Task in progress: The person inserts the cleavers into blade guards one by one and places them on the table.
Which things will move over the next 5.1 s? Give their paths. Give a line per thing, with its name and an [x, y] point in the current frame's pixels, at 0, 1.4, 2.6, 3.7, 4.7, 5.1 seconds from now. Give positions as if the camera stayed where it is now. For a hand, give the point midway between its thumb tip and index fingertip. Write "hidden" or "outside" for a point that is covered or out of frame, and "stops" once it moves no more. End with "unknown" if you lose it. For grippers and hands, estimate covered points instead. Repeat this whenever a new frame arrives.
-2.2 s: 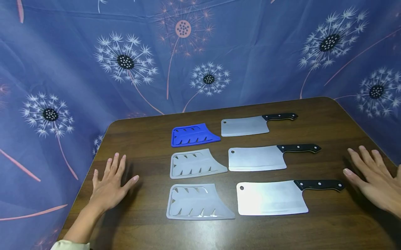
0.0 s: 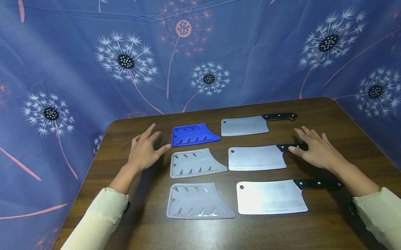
left hand: [168, 139] [182, 132] [192, 127] [197, 129] unknown
right hand: [299, 138] [289, 119] [288, 115] [285, 114] [279, 115] [278, 116]

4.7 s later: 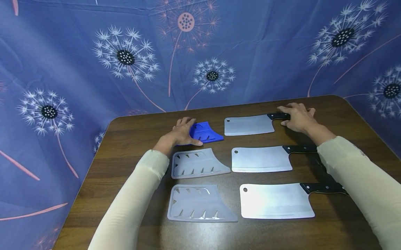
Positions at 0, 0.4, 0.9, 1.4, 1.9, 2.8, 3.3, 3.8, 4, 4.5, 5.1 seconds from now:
blue plastic blade guard: [196, 133] [196, 133] [196, 133] [196, 134] [196, 133] [195, 131] [194, 127] [191, 122] [191, 120] stops
small black-handled cleaver: [260, 124] [260, 124] [260, 124] [259, 124] [260, 125] [265, 119] [265, 117] [266, 114] stops
right hand: [286, 114] [285, 115] [285, 116] [286, 119] [288, 119] [295, 115] [296, 112] [299, 109] [300, 108] stops

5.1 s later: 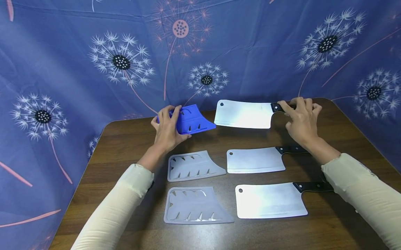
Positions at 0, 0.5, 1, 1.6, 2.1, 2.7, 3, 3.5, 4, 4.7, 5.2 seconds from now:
blue plastic blade guard: [186, 120] [186, 120] [187, 121] [186, 120] [186, 121] [188, 122] [188, 122] [190, 122] [193, 123] [198, 123] [199, 123]
small black-handled cleaver: [258, 114] [258, 114] [258, 114] [259, 116] [259, 117] [258, 117] [257, 117] [254, 118] [250, 120] [242, 120] [242, 121]
left hand: [189, 121] [189, 121] [190, 122] [188, 121] [189, 122] [189, 122] [190, 122] [193, 123] [196, 123] [201, 123] [202, 124]
right hand: [291, 109] [291, 109] [293, 109] [293, 111] [293, 112] [293, 113] [291, 113] [287, 114] [281, 114] [272, 113] [272, 113]

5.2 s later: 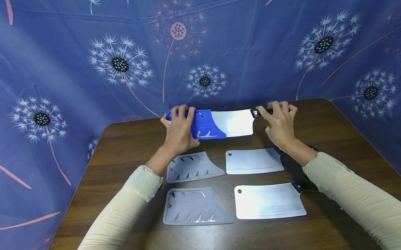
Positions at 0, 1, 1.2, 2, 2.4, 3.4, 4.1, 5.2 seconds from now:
blue plastic blade guard: [197, 124] [197, 125] [196, 125] [196, 124] [202, 129] [207, 125] [207, 125] [210, 131]
small black-handled cleaver: [241, 122] [239, 122] [238, 124] [239, 123] [236, 124] [223, 121] [223, 122] [223, 128]
left hand: [201, 126] [201, 126] [200, 125] [201, 124] [207, 128] [212, 124] [213, 125] [216, 130]
right hand: [270, 114] [269, 116] [268, 117] [270, 116] [265, 114] [251, 115] [248, 114] [245, 121]

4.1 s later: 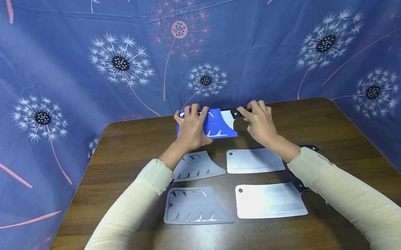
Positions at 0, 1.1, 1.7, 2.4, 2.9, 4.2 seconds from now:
blue plastic blade guard: [208, 124] [210, 130] [209, 135] stops
small black-handled cleaver: [224, 121] [224, 127] [222, 132] stops
left hand: [214, 124] [217, 130] [215, 134] [215, 133] [209, 133] [199, 168]
right hand: [250, 113] [246, 120] [242, 125] [241, 123] [247, 126] [289, 147]

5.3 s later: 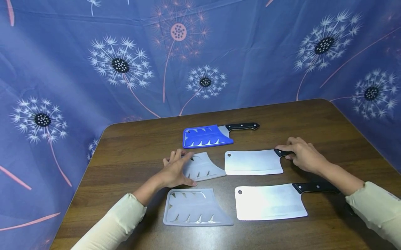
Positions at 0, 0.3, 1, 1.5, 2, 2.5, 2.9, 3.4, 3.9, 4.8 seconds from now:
translucent white blade guard: [193, 168] [193, 167] [190, 158] [189, 153] [190, 152] [190, 151] [190, 152] [196, 153] [199, 153] [217, 155]
medium black-handled cleaver: [266, 161] [267, 157] [268, 148] [269, 144] [270, 145] [270, 144] [271, 145] [265, 148] [259, 148] [234, 152]
left hand: [198, 169] [198, 167] [194, 158] [192, 155] [193, 153] [193, 153] [193, 152] [197, 154] [200, 154] [217, 156]
right hand: [288, 153] [293, 150] [297, 141] [299, 136] [299, 138] [300, 137] [302, 137] [295, 142] [286, 140] [259, 143]

